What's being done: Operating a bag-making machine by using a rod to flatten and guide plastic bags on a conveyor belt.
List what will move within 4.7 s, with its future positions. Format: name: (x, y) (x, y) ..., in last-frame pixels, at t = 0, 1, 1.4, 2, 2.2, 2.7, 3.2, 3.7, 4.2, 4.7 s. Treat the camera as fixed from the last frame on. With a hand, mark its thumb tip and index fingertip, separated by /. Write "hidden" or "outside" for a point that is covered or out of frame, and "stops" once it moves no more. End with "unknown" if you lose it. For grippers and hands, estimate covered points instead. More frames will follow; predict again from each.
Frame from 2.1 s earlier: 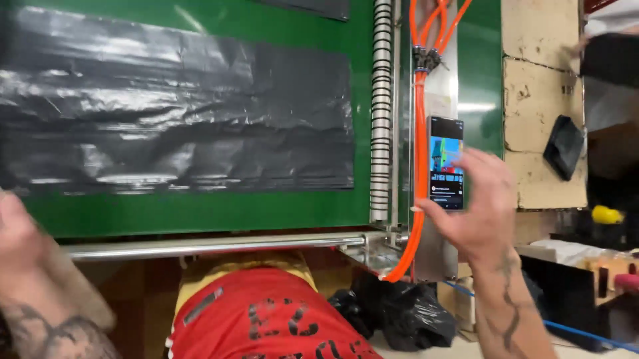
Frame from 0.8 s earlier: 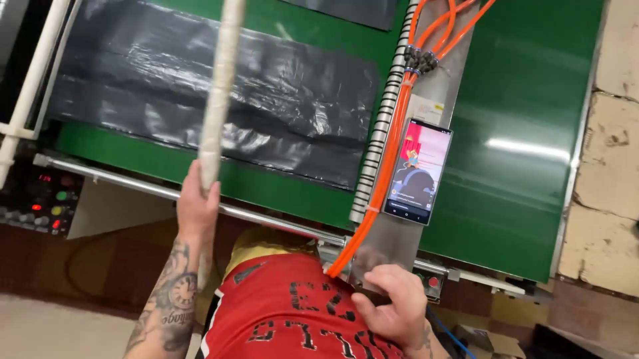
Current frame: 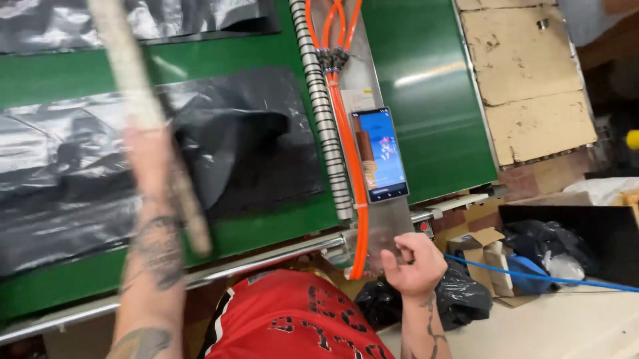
long white wrapped rod: (143, 105) outside (19, 165) (250, 103) (204, 126) (13, 210) (11, 79) (214, 107) (26, 230) (28, 250)
left hand: (169, 123)/(139, 114) (76, 279)/(26, 291) (53, 184)/(7, 173) (246, 93)/(252, 94) (203, 134)/(202, 115) (86, 272)/(47, 268) (59, 142)/(18, 126) (214, 118)/(204, 101) (79, 278)/(34, 276) (70, 286)/(30, 280)
right hand: (387, 252)/(395, 242) (390, 257)/(393, 248) (396, 252)/(401, 247) (285, 295)/(294, 285) (251, 261)/(257, 239) (243, 240)/(256, 214) (250, 238)/(258, 229) (250, 242)/(261, 240) (245, 242)/(255, 215) (246, 244)/(256, 226)

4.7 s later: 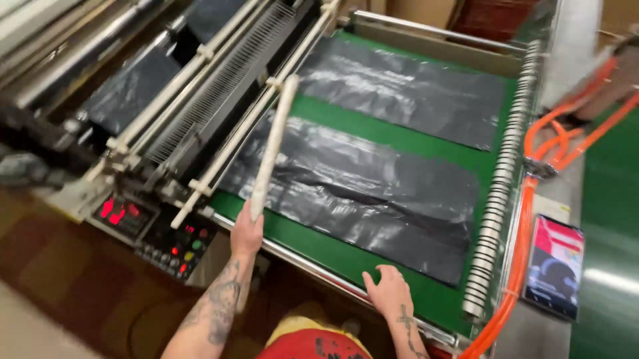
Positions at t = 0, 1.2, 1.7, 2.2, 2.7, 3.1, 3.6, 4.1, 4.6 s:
long white wrapped rod: (263, 184) (272, 177) (275, 181) (269, 184) (412, 193) (371, 200) (286, 193) (276, 196) (281, 157)
left hand: (260, 216)/(249, 200) (263, 220)/(252, 204) (264, 223)/(255, 205) (262, 222)/(251, 206) (408, 190)/(404, 179) (372, 207)/(371, 194) (278, 227)/(270, 207) (275, 225)/(263, 206) (290, 172)/(275, 154)
right hand: (366, 274)/(378, 269) (531, 314)/(586, 286) (617, 259)/(606, 219) (591, 274)/(601, 248) (575, 286)/(594, 253) outside (347, 287)/(366, 267) (356, 268)/(377, 255) (359, 271)/(378, 259)

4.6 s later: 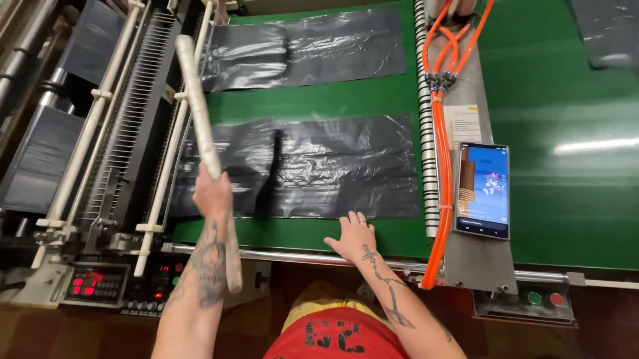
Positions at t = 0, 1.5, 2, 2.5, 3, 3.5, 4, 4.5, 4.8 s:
long white wrapped rod: (211, 165) (193, 169) (339, 135) (286, 186) (221, 191) (269, 141) (313, 174) (211, 189) (171, 157)
left hand: (226, 175)/(204, 164) (208, 181)/(185, 171) (346, 134)/(338, 125) (285, 210)/(276, 190) (231, 220)/(216, 210) (277, 141)/(266, 132) (317, 180)/(312, 164) (226, 218)/(207, 206) (187, 179)/(168, 169)
right hand: (326, 240)/(342, 222) (331, 237)/(341, 218) (341, 236)/(342, 229) (330, 227)/(335, 210) (336, 234)/(346, 216) (335, 235)/(343, 220) (331, 232)/(336, 222) (334, 234)/(342, 222) (338, 232)/(340, 227)

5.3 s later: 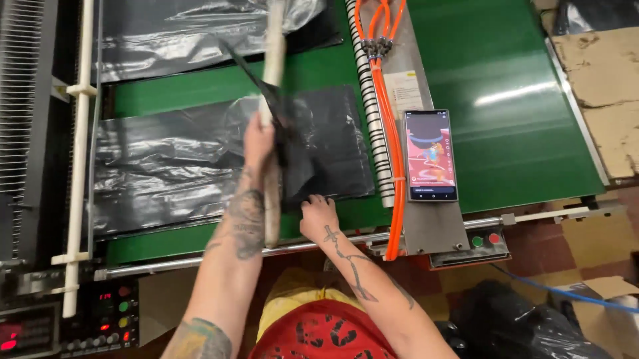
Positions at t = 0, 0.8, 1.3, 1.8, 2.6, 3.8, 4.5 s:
long white wrapped rod: (269, 115) (159, 210) (96, 179) (296, 132) (123, 213) (214, 170) (104, 205)
left hand: (272, 123)/(263, 112) (174, 241)/(155, 233) (118, 192)/(96, 186) (305, 125)/(296, 122) (151, 231)/(124, 230) (222, 178)/(210, 166) (138, 227)/(111, 226)

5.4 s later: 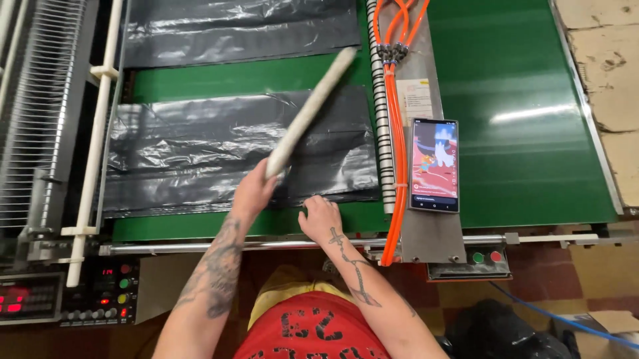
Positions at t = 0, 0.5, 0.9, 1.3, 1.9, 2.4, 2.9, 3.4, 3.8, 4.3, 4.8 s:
long white wrapped rod: (273, 170) (126, 191) (118, 188) (285, 160) (183, 178) (115, 189) (254, 132) (259, 166) (168, 172) (115, 156) (144, 106)
left hand: (276, 179)/(269, 158) (147, 214)/(124, 209) (140, 211)/(122, 208) (290, 167)/(278, 154) (193, 203)/(174, 188) (149, 218)/(123, 217) (256, 133)/(250, 127) (266, 168)/(260, 149) (185, 209)/(163, 197) (128, 177)/(104, 169) (137, 103)/(153, 106)
right hand: (301, 214)/(305, 208) (303, 218)/(307, 206) (302, 219)/(307, 208) (300, 217)/(306, 207) (298, 219)/(303, 204) (299, 221)/(305, 208) (303, 239)/(311, 241) (300, 243)/(311, 240) (298, 253)/(309, 237) (304, 253)/(313, 238) (303, 249)/(309, 236)

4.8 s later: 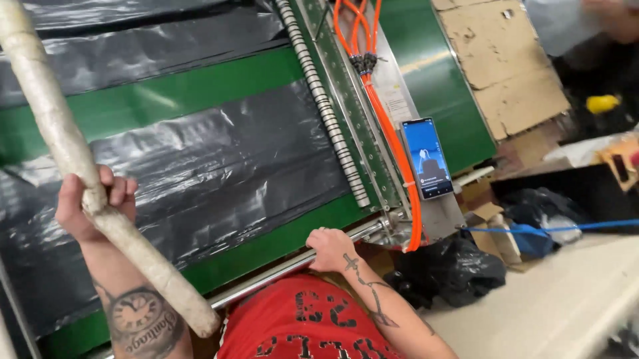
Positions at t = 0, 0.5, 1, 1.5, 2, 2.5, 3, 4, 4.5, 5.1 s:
long white wrapped rod: (85, 179) (122, 190) (172, 237) (139, 261) (132, 152) (257, 125) (153, 282) (51, 265) (258, 149) (143, 249)
left hand: (72, 178)/(100, 175) (119, 185)/(133, 186) (200, 272)/(163, 264) (179, 279)/(141, 282) (152, 155)/(127, 150) (264, 115)/(263, 115) (185, 295)/(146, 295) (114, 296)/(65, 300) (269, 151)/(254, 143) (175, 298)/(138, 286)
right hand: (311, 262)/(312, 248) (297, 273)/(313, 250) (316, 260)/(317, 246) (312, 267)/(317, 249) (306, 275)/(321, 253) (303, 275)/(317, 252) (310, 272)/(320, 251) (297, 238)/(299, 210) (296, 237)/(298, 217) (299, 230)/(301, 208)

